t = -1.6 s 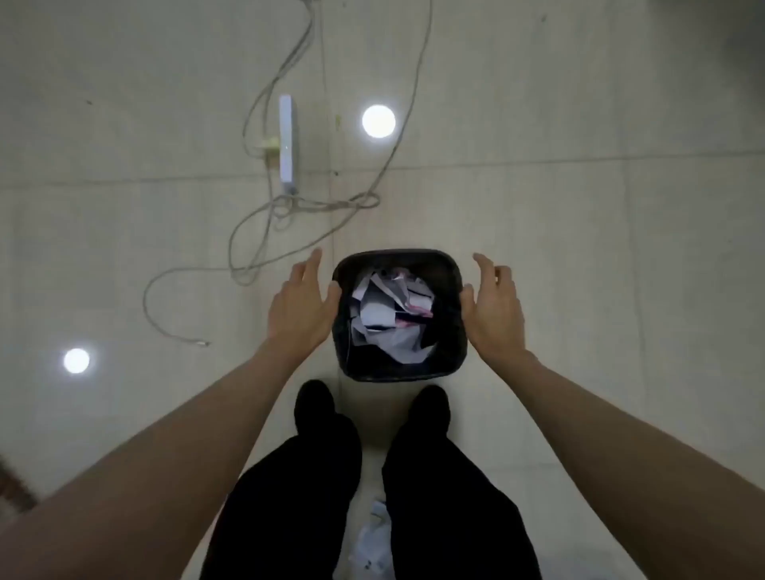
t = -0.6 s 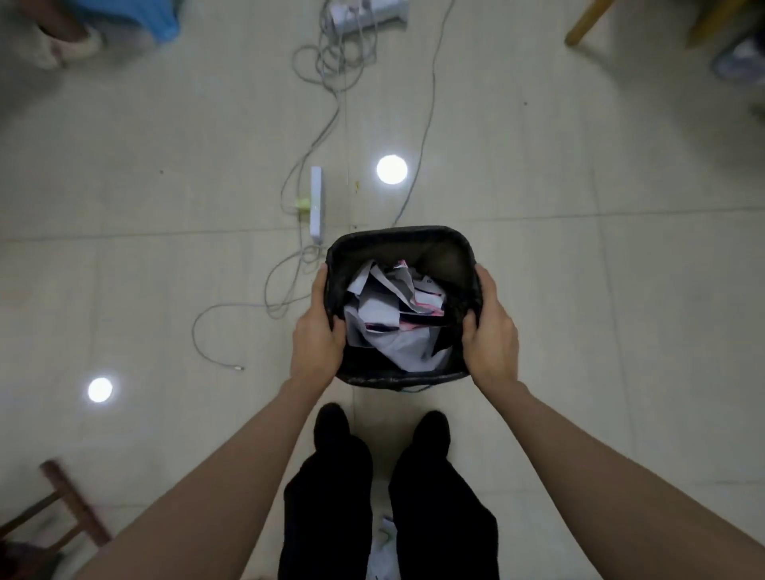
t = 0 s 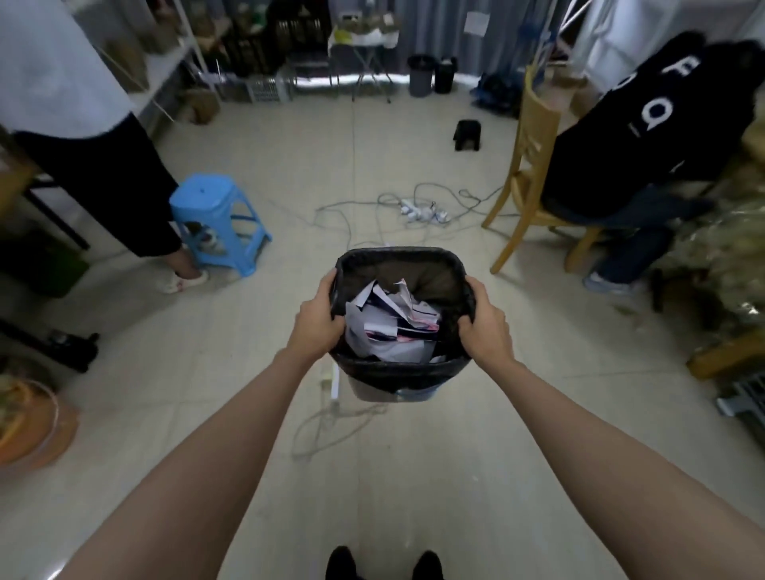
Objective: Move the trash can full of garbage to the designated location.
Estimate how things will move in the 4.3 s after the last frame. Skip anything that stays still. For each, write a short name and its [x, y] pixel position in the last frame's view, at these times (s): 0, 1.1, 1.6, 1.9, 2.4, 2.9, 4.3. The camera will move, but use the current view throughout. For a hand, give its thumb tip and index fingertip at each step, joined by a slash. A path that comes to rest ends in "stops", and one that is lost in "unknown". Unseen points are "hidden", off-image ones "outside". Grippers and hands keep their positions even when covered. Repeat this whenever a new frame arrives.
gray rectangular trash can: [400, 325] [442, 35] outside outside outside outside outside
black garbage bag with blue drawstring: [400, 315] [443, 13] outside outside outside outside outside
left hand: [340, 315]/[338, 267] [393, 24]/outside outside outside outside outside outside
right hand: [471, 322]/[465, 278] [501, 17]/outside outside outside outside outside outside

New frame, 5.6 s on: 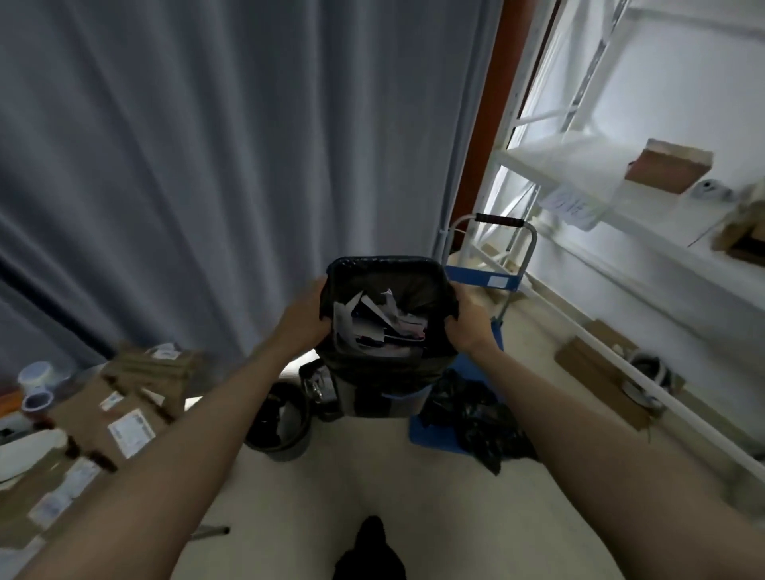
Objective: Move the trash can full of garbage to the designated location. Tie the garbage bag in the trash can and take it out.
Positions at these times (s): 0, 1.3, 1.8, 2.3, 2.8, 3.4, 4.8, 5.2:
gray rectangular trash can: [387, 341] [377, 429] [371, 431] [376, 437] [380, 454] stops
black garbage bag with blue drawstring: [387, 324] [380, 426] [374, 431] [379, 436] [384, 453] [388, 457] [390, 460] [382, 454]
left hand: [332, 312]/[329, 272] [353, 449]/[339, 427] [349, 450]/[337, 430] [353, 452]/[342, 431] [363, 466]/[339, 457] [414, 462]/[412, 459] [390, 457]/[390, 454] [343, 479]/[345, 479]
right hand: [453, 316]/[449, 285] [408, 413]/[399, 391] [401, 417]/[391, 399] [406, 423]/[397, 405] [404, 433]/[406, 419] [418, 456]/[413, 457] [413, 443]/[416, 447] [403, 429]/[409, 433]

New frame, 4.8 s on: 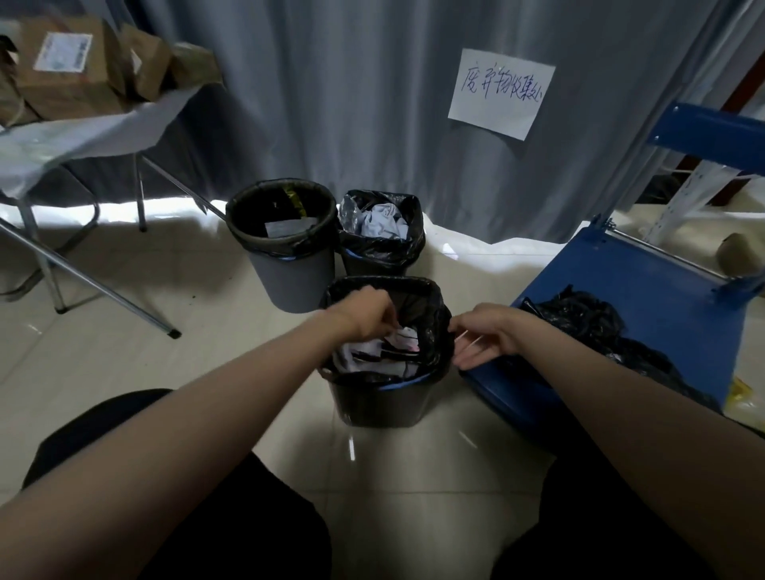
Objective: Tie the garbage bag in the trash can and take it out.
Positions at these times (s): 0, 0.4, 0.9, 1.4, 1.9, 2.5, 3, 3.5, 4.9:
black garbage bag with blue drawstring: [387, 335] [384, 331] [380, 330] [372, 330] [371, 333] [376, 323] [374, 320] [380, 319] [388, 325]
left hand: [391, 329]/[394, 327] [301, 325]/[306, 331] [312, 307]/[316, 311] [321, 258]/[324, 275] [332, 283]/[332, 273] [309, 263]/[306, 251] [385, 357]/[373, 347] [402, 349]/[401, 348] [353, 368]/[362, 361]
right hand: [449, 333]/[450, 345] [447, 318]/[453, 322] [447, 307]/[445, 301] [430, 282]/[428, 284] [415, 278]/[418, 275] [438, 280]/[440, 279] [435, 296]/[435, 274] [432, 341]/[405, 321] [446, 350]/[443, 351]

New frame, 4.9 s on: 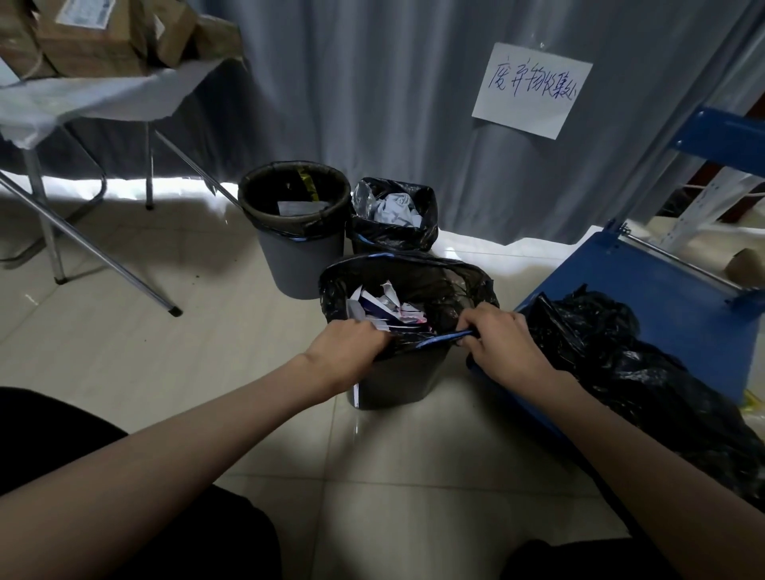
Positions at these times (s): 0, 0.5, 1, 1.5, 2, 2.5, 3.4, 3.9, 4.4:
black garbage bag with blue drawstring: [404, 305] [405, 304] [405, 303] [402, 289] [403, 287] [402, 298] stops
left hand: [365, 348]/[375, 341] [367, 309]/[366, 305] [336, 310]/[326, 316] [355, 246]/[330, 231] [358, 242]/[351, 206] [384, 245]/[381, 239] [383, 231]/[390, 232] [385, 178]/[386, 184] [387, 235]/[387, 216]
right hand: [463, 334]/[460, 335] [449, 336]/[445, 336] [468, 312]/[471, 315] [460, 264]/[474, 264] [468, 258]/[471, 250] [436, 264]/[455, 248] [401, 248]/[407, 242] [404, 270]/[411, 251] [397, 240]/[397, 234]

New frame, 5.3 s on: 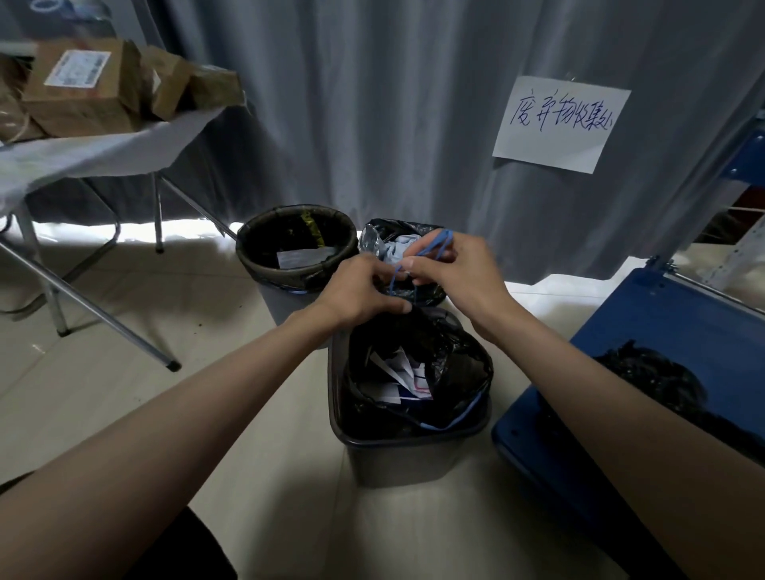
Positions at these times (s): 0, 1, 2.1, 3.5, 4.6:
black garbage bag with blue drawstring: [416, 370] [413, 377] [406, 382] [401, 382] [399, 386]
left hand: [412, 306]/[409, 286] [407, 297]/[381, 286] [400, 402]/[404, 377] [407, 271]/[406, 284] [405, 229]/[408, 264]
right hand: [408, 264]/[410, 260] [445, 322]/[461, 316] [410, 380]/[420, 375] [437, 376]/[432, 364] [406, 336]/[388, 353]

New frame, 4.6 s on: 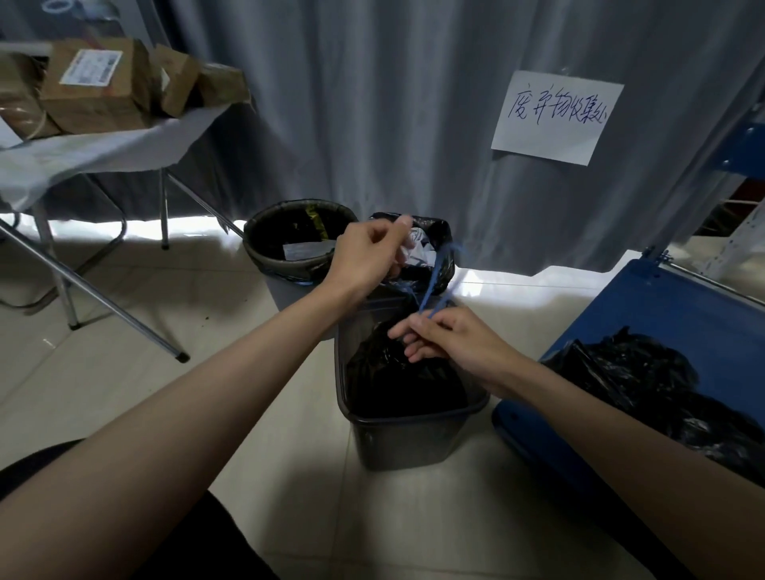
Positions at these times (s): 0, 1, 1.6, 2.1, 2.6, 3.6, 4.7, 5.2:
black garbage bag with blue drawstring: [404, 365] [410, 359] [413, 366] [413, 367] [414, 368] [413, 370] [420, 376] [415, 376]
left hand: [408, 216]/[412, 250] [397, 249]/[390, 260] [412, 290]/[400, 296] [427, 285]/[414, 284] [360, 282]/[356, 279] [412, 317]/[413, 305] [440, 314]/[443, 315] [408, 316]/[407, 311]
right hand: [410, 318]/[393, 334] [451, 285]/[424, 302] [420, 283]/[400, 291] [400, 291]/[384, 311] [427, 287]/[422, 291] [415, 302]/[411, 299] [434, 291]/[437, 304] [403, 330]/[420, 312]

